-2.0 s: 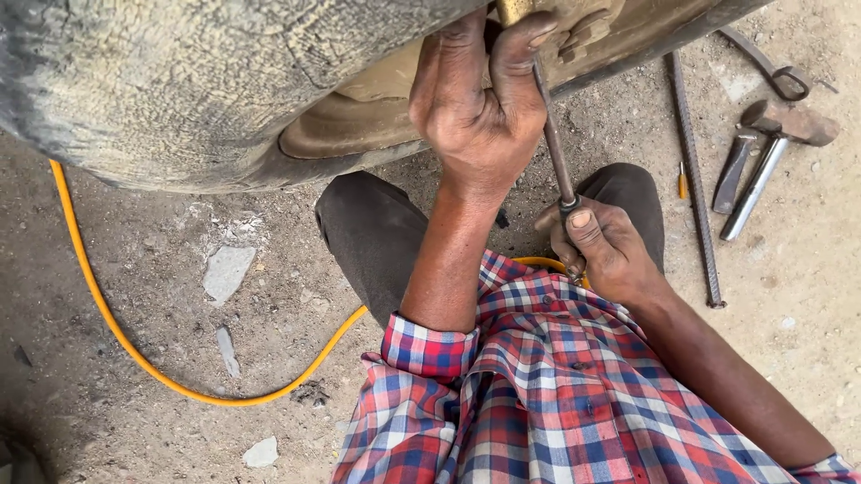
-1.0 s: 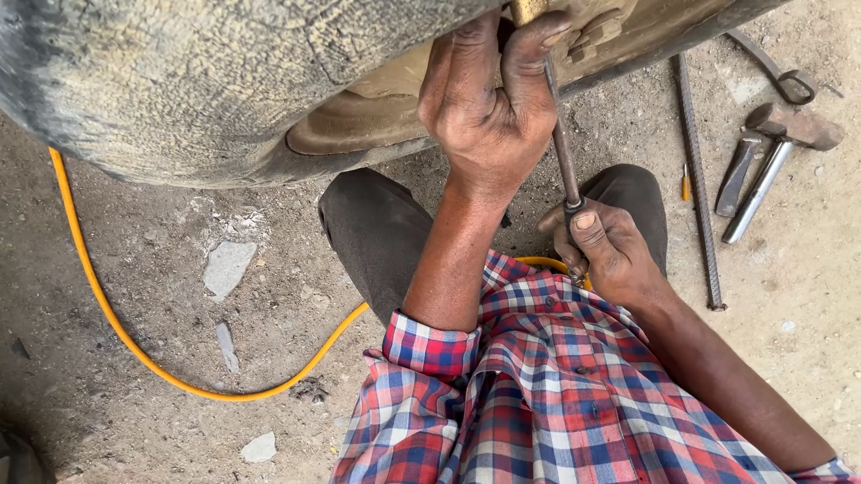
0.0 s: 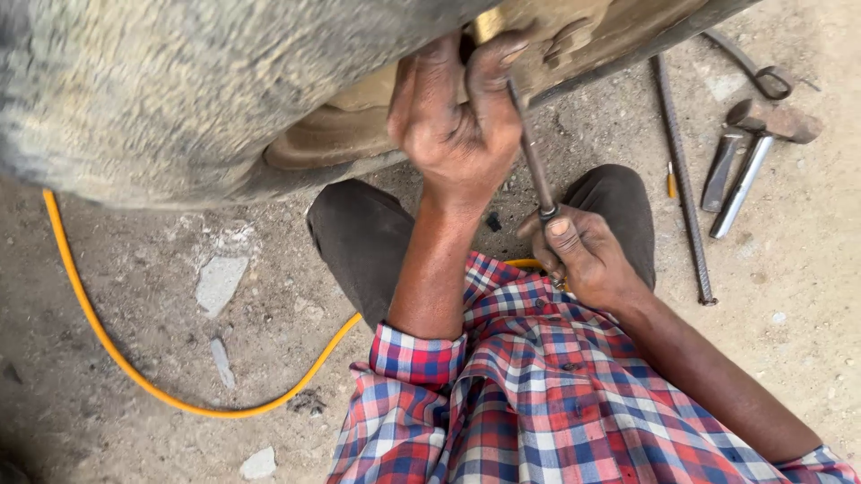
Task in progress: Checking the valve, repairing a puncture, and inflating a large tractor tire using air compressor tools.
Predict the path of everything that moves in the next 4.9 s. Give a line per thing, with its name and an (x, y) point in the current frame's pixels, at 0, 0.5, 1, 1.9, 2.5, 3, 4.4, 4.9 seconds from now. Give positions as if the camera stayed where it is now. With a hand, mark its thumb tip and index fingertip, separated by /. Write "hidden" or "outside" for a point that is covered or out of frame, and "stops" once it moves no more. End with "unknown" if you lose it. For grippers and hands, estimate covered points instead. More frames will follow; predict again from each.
metal air chuck with yellow hose: (529, 151) (519, 142) (523, 145) (503, 153) (513, 155) (515, 148) (512, 124) (509, 124)
left hand: (493, 50)/(482, 14) (490, 36)/(467, 0) (490, 38)/outside (464, 57)/(415, 8) (467, 55)/(405, 8) (490, 48)/outside (469, 4)/outside (471, 17)/outside
right hand: (558, 220)/(526, 240) (553, 220)/(518, 238) (557, 218)/(518, 240) (555, 230)/(524, 235) (570, 231)/(535, 247) (560, 229)/(529, 242) (549, 209)/(512, 222) (552, 205)/(515, 218)

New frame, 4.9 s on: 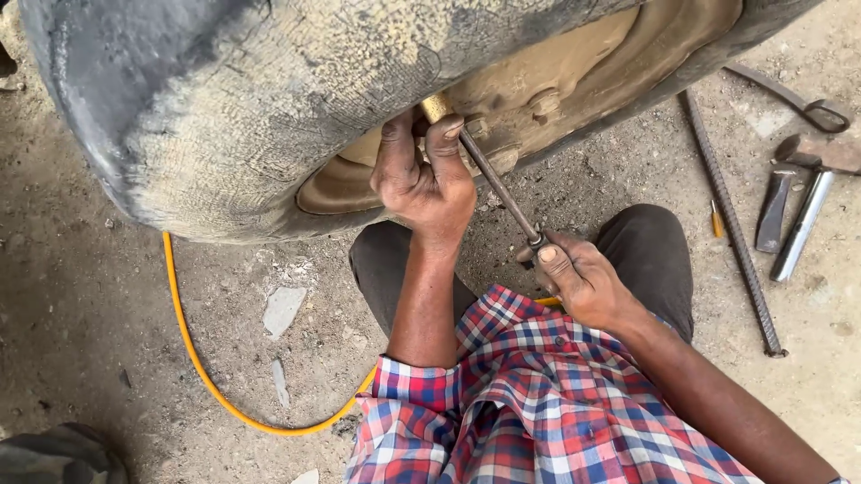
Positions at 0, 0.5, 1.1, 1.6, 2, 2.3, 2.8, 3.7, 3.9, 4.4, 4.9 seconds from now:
left hand: (448, 119)/(421, 89) (450, 120)/(427, 90) (452, 120)/(432, 95) (451, 119)/(427, 92) (453, 120)/(428, 91) (451, 119)/(430, 92) (452, 120)/(428, 94) (451, 121)/(434, 95) (453, 120)/(434, 96) (453, 123)/(437, 101) (447, 122)/(427, 97)

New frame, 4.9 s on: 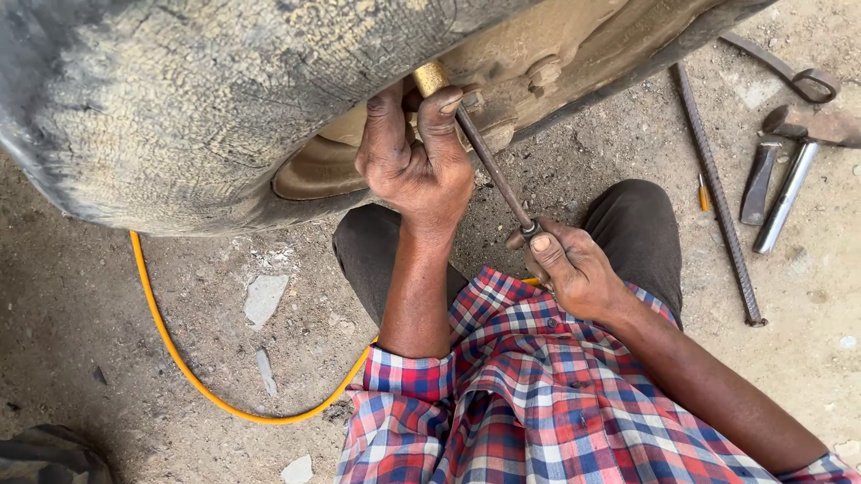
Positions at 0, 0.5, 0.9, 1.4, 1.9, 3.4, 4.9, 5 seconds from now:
metal air chuck with yellow hose: (492, 168) (493, 168) (494, 168) (495, 170) (495, 169) (497, 173) (530, 179) (519, 182)
left hand: (446, 96)/(424, 67) (449, 96)/(421, 63) (449, 95)/(427, 67) (452, 97)/(434, 73) (450, 97)/(437, 75) (454, 101)/(433, 72) (423, 108)/(438, 101) (422, 107)/(428, 93)
right hand: (541, 238)/(514, 247) (542, 237)/(514, 248) (544, 239)/(515, 249) (543, 239)/(514, 249) (543, 239)/(512, 249) (544, 242)/(512, 252) outside outside

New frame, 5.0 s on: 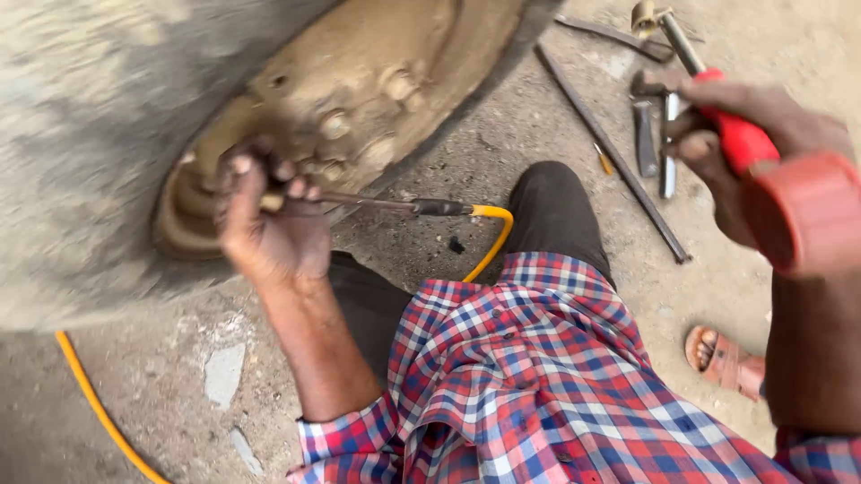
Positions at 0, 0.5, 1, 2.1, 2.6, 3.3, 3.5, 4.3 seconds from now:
metal air chuck with yellow hose: (370, 203) (327, 229) (316, 225) (325, 179) (355, 208) (386, 239) (321, 304) (300, 314)
red dial tire pressure gauge: (733, 128) (536, 291) (405, 302) (358, 262) (369, 262) (369, 262) (297, 352) (287, 357)
left hand: (247, 164)/(254, 150) (232, 161)/(246, 153) (236, 155)/(253, 136) (247, 130)/(265, 144) (245, 130)/(255, 125) (244, 269)/(278, 261) (226, 341)/(230, 352) (176, 354)/(179, 350)
right hand: (673, 143)/(684, 101) (590, 298)/(498, 273) (398, 324)/(361, 236) (328, 280)/(289, 184) (330, 286)/(307, 198) (547, 172)/(552, 158) (626, 186)/(621, 179) (597, 230)/(580, 220)

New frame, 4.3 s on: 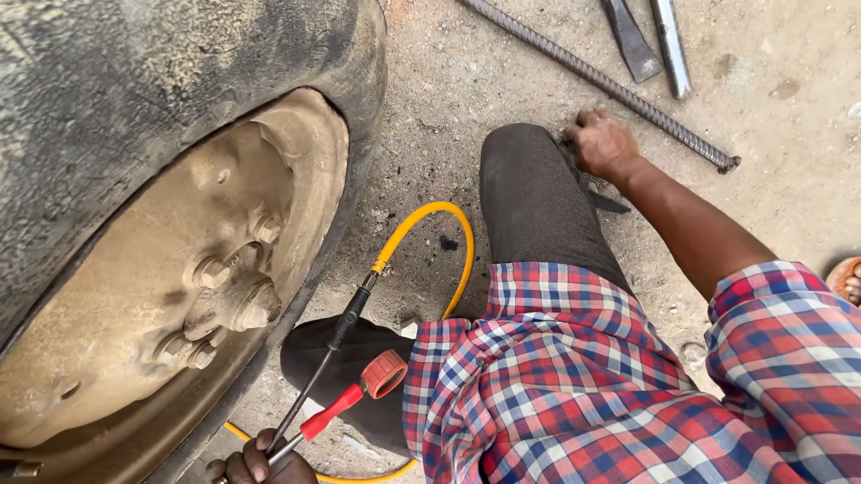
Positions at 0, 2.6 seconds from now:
metal air chuck with yellow hose: (313, 379) (96, 483)
left hand: (227, 473)/(229, 466) (316, 429)/(294, 429)
right hand: (591, 147)/(569, 139) outside

